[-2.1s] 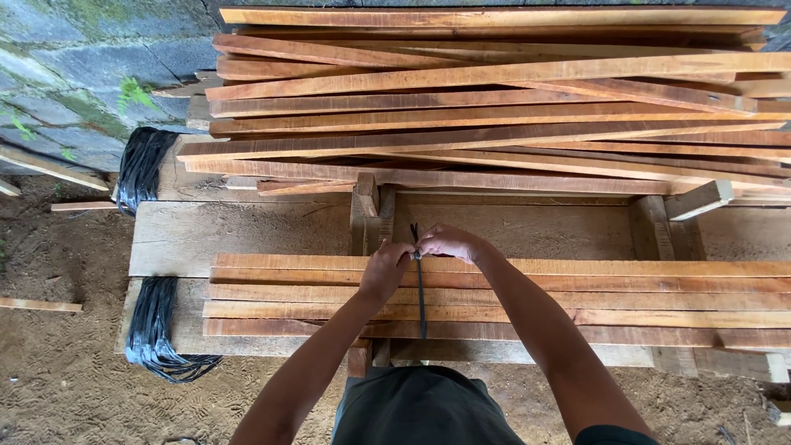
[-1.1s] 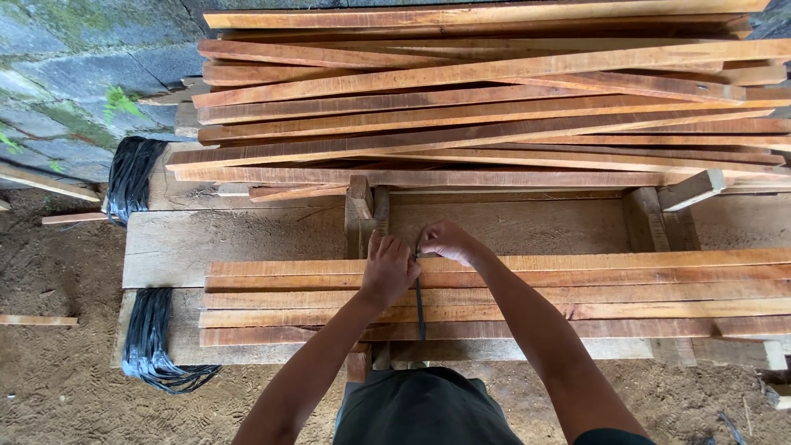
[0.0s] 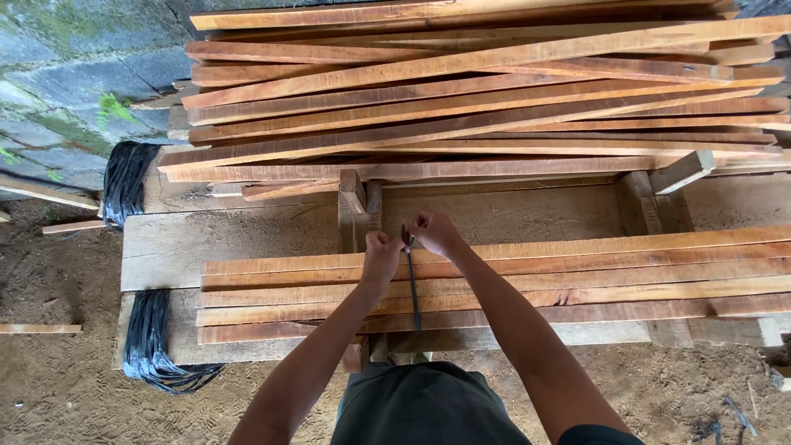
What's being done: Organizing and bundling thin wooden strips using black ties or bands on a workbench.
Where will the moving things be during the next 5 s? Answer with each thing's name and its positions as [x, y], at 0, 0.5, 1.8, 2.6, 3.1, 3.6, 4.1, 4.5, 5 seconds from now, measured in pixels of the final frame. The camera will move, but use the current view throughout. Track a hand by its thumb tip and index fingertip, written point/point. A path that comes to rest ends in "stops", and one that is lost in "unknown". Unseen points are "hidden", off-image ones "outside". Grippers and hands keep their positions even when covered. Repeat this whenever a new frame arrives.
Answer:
black tie: [410, 266] [409, 267] [417, 281] stops
left hand: [400, 244]/[386, 240] [400, 251]/[401, 249] [338, 247]/[331, 255] [338, 250]/[335, 257] [338, 303]/[337, 272] [273, 309]/[251, 275] [278, 342]/[248, 290] [263, 339]/[248, 302] [204, 322]/[192, 321]
right hand: [412, 231]/[417, 235] [407, 227]/[417, 231] [417, 253]/[437, 253] [425, 248]/[440, 253] [424, 267]/[445, 241] [406, 284]/[447, 267] [341, 286]/[375, 266] [353, 286]/[380, 274] [348, 297]/[370, 286]

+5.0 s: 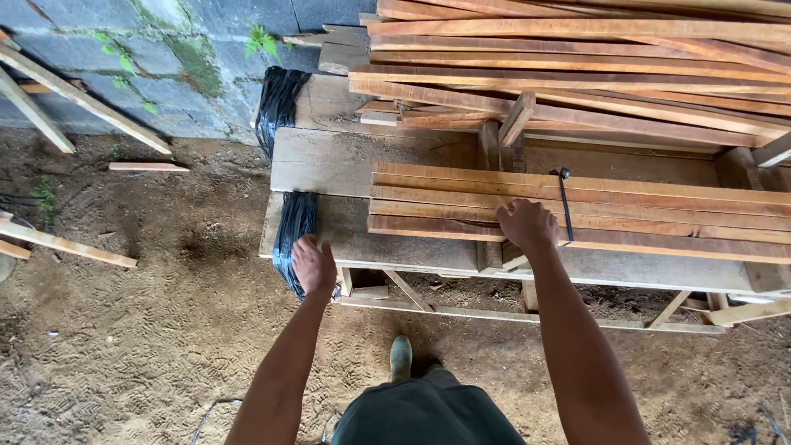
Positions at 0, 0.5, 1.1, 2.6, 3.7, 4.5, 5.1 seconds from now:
black tie: hidden hidden [277, 236] [494, 166] [649, 215] [625, 139] [750, 150]
left hand: [325, 242]/[314, 239] [302, 238]/[299, 240] [293, 232]/[292, 236] [495, 191]/[487, 171] [654, 238]/[645, 243] [612, 132]/[613, 134] [715, 129]/[717, 135]
right hand: [501, 209]/[511, 209] [503, 212]/[513, 211] [503, 209]/[512, 210] [498, 237]/[493, 248] [679, 249]/[658, 245] [780, 200]/[763, 203] outside

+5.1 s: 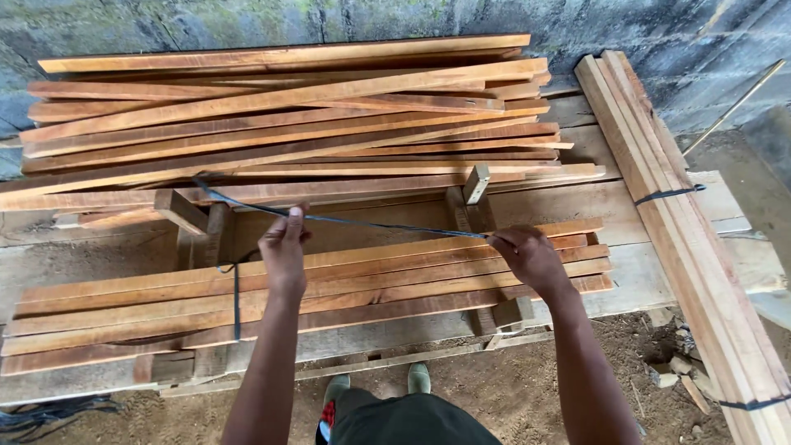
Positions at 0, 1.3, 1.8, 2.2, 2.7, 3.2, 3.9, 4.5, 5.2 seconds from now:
black tie: [346, 222] [427, 202] [426, 214] [428, 220] [428, 218] [430, 226] [470, 224] [477, 236] [451, 268]
left hand: [296, 210]/[306, 214] [440, 311]/[417, 256] [429, 318]/[427, 262] [432, 315]/[426, 263] [428, 318]/[439, 297] [432, 320]/[430, 305] [443, 302]/[439, 300] [435, 329]/[449, 318] [440, 334]/[447, 323]
right hand: [491, 244]/[491, 241] [429, 203]/[434, 204] [428, 217]/[433, 218] [431, 223]/[435, 222] [430, 226]/[429, 221] [433, 226]/[427, 225] [427, 222]/[430, 232] [435, 225]/[434, 222] [463, 302]/[460, 286]

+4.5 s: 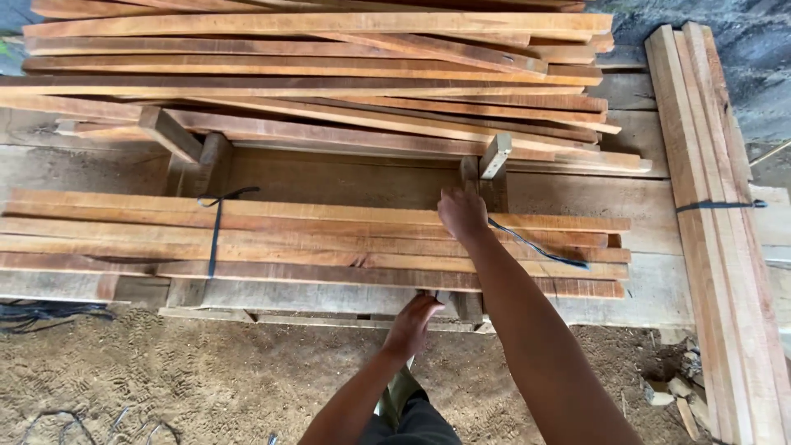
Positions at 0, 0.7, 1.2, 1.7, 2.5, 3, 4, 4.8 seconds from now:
black tie: [491, 224] [453, 255] [463, 271] [448, 247] [444, 232] stops
left hand: [428, 312]/[444, 304] [429, 320]/[439, 311] [449, 317]/[460, 310] [448, 242]/[458, 238] [440, 201]/[444, 201] [438, 199]/[437, 196] [450, 216]/[449, 230] [452, 216]/[447, 233]
right hand: [447, 205]/[448, 201] [459, 294]/[460, 275] [462, 246]/[455, 241] [457, 226]/[452, 223] [458, 205]/[452, 205] [451, 221]/[443, 219] [462, 207]/[447, 203] [454, 219]/[447, 216]

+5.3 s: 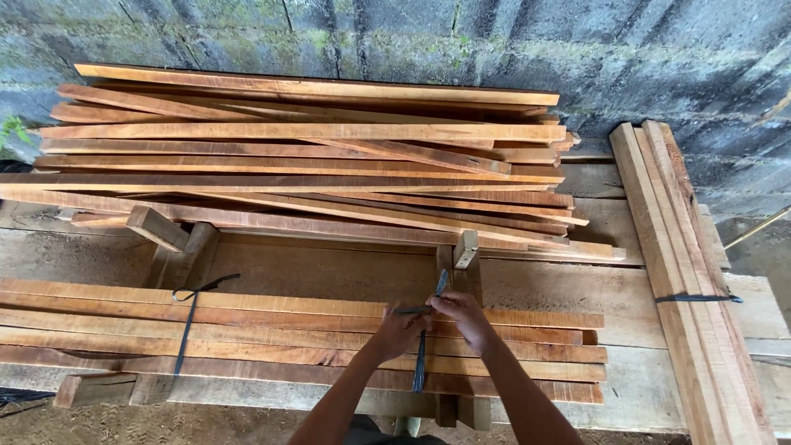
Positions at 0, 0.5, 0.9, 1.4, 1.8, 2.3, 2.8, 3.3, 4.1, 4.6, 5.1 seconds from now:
left hand: [433, 316]/[420, 334] [425, 310]/[424, 326] [430, 311]/[424, 330] [430, 305]/[425, 316] [421, 302]/[421, 319] [425, 306]/[428, 299] [420, 300]/[420, 304] [419, 298]/[414, 308] [405, 298]/[411, 315] [429, 299]/[427, 311] [431, 301]/[427, 302]
right hand: [429, 300]/[427, 303] [443, 319]/[435, 316] [441, 321]/[432, 314] [444, 320]/[430, 312] [436, 317]/[432, 314] [425, 299]/[433, 304] [426, 301]/[425, 299] [422, 297]/[430, 303] [425, 282]/[429, 281] [430, 268]/[431, 273] [437, 263]/[436, 254]

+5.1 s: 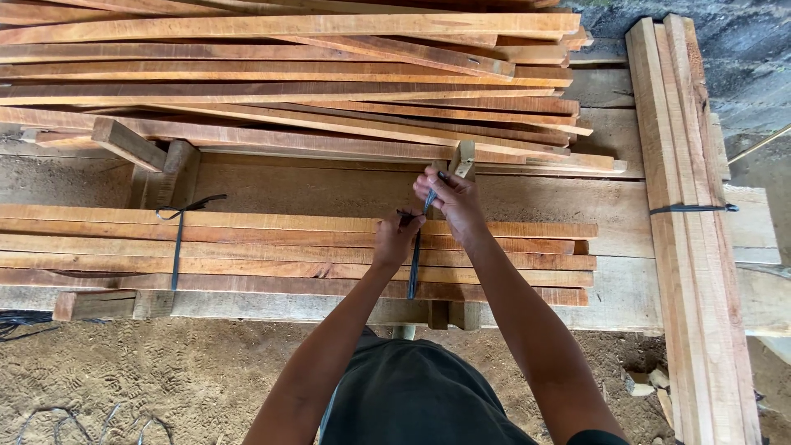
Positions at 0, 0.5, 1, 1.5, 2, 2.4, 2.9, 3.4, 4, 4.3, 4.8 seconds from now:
left hand: [424, 218]/[420, 219] [422, 220]/[419, 219] [393, 211]/[407, 213] [392, 200]/[405, 216] [400, 224]/[399, 247] [413, 232]/[415, 255] [408, 221]/[400, 247] [407, 230]/[406, 257] [412, 230]/[413, 250] [401, 212]/[400, 232] [410, 232]/[412, 254]
right hand: [430, 177]/[430, 169] [423, 217]/[424, 210] [426, 197]/[428, 205] [427, 178]/[429, 186] [415, 174]/[417, 189] [396, 190]/[404, 203] [401, 193]/[405, 202] [398, 186]/[403, 199] [390, 195]/[400, 200] [394, 186]/[399, 200] [392, 200]/[399, 209]

